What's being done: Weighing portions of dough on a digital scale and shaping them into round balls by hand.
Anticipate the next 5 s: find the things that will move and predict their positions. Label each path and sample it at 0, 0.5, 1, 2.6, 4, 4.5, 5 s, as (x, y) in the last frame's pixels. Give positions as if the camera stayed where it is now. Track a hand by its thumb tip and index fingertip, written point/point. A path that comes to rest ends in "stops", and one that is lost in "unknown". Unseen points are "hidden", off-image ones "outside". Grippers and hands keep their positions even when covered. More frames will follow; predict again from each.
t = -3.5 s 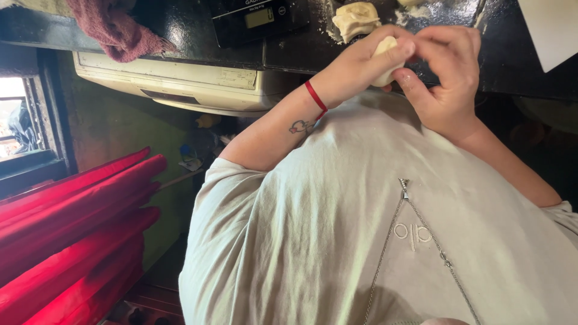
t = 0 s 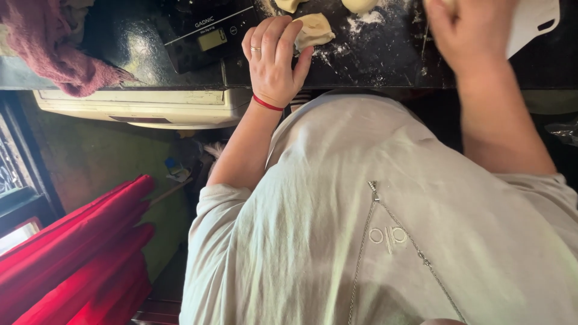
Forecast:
pale dough portion: hidden hidden (435, 17) (433, 30) hidden hidden hidden
pale dough portion: (288, 5) (288, 5) (288, 5) (288, 5) (288, 5) (288, 5) outside
left hand: (308, 44)/(298, 22) (309, 42)/(299, 21) (310, 42)/(300, 21) (309, 43)/(296, 23) outside unknown

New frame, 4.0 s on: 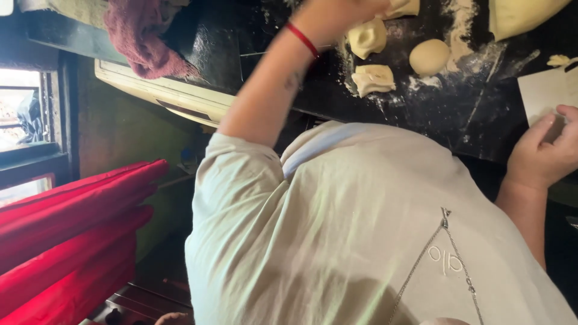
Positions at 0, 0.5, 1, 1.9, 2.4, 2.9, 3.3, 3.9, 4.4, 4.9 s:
pale dough portion: (367, 38) (367, 38) (368, 39) (453, 89) (472, 91) (462, 96) (453, 106) (465, 109) (452, 108) (453, 116)

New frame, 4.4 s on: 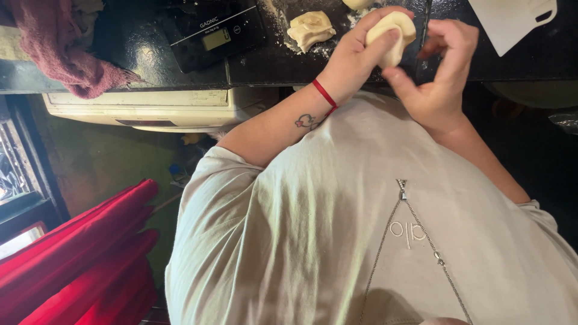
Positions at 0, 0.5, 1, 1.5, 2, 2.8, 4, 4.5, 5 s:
pale dough portion: (392, 37) (392, 45) (415, 33) (395, 39) (403, 46) (403, 52) (416, 49) (408, 54) hidden
left hand: (399, 33)/(409, 17) (407, 38)/(413, 30) (411, 52)/(395, 22) (403, 36)/(408, 19) (411, 34)/(420, 30) (423, 47)/(430, 46) (404, 25)/outside (402, 47)/(415, 19) (312, 39)/(304, 26)
right hand: (392, 61)/(432, 26) (402, 54)/(423, 38) (427, 42)/(436, 27) (397, 60)/(435, 33) (404, 57)/(423, 37) (418, 64)/(421, 50) (441, 48)/(408, 40) (428, 52)/(400, 47) (373, 61)/(387, 36)

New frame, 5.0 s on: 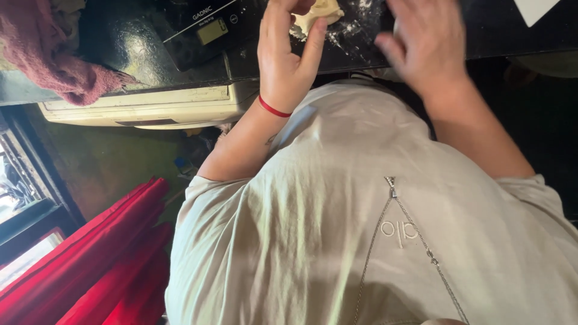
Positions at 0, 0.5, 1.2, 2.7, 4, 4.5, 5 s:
pale dough portion: hidden hidden (421, 15) (432, 18) (394, 8) outside outside
left hand: (319, 19)/(309, 3) (297, 21)/(295, 5) (314, 12)/outside (312, 10)/outside (403, 5)/outside outside outside
right hand: (385, 35)/(401, 5) (377, 38)/(386, 20) (394, 28)/outside (409, 31)/outside (386, 26)/outside unknown

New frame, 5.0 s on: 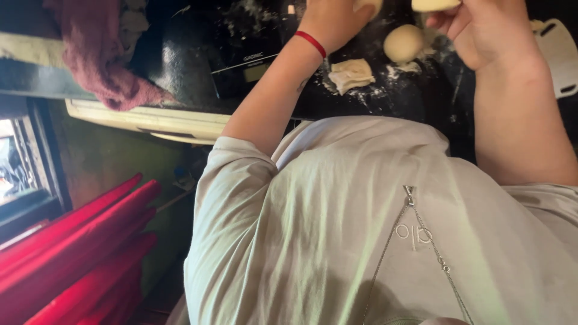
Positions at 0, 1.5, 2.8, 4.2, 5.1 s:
pale dough portion: hidden (495, 81) (517, 106) (462, 103) (434, 87)
left hand: (370, 8)/(358, 0) (477, 76)/(485, 65) (528, 105)/(518, 89) (481, 108)/(483, 87) (450, 105)/(450, 70)

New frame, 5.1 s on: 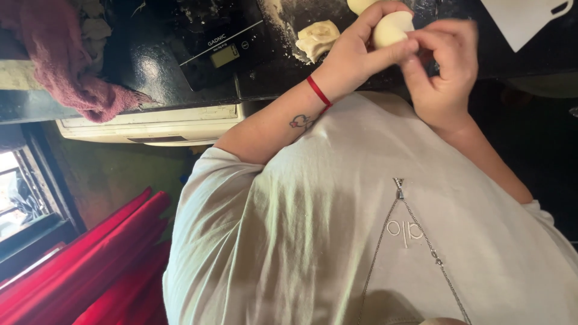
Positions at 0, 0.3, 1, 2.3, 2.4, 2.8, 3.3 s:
pale dough portion: (393, 31) (385, 42) (416, 58) (457, 56) (451, 53) (439, 72) (434, 67)
left hand: (413, 47)/(408, 10) (395, 28)/(406, 10) (435, 45)/(436, 46) (462, 29)/(480, 25) (452, 33)/(468, 12) (459, 51)/(479, 39) (373, 84)/(383, 47)
right hand: (410, 45)/(415, 34) (386, 76)/(408, 39) (432, 63)/(442, 45) (460, 63)/(450, 30) (467, 57)/(443, 42) (468, 50)/(416, 60) (425, 75)/(435, 44)

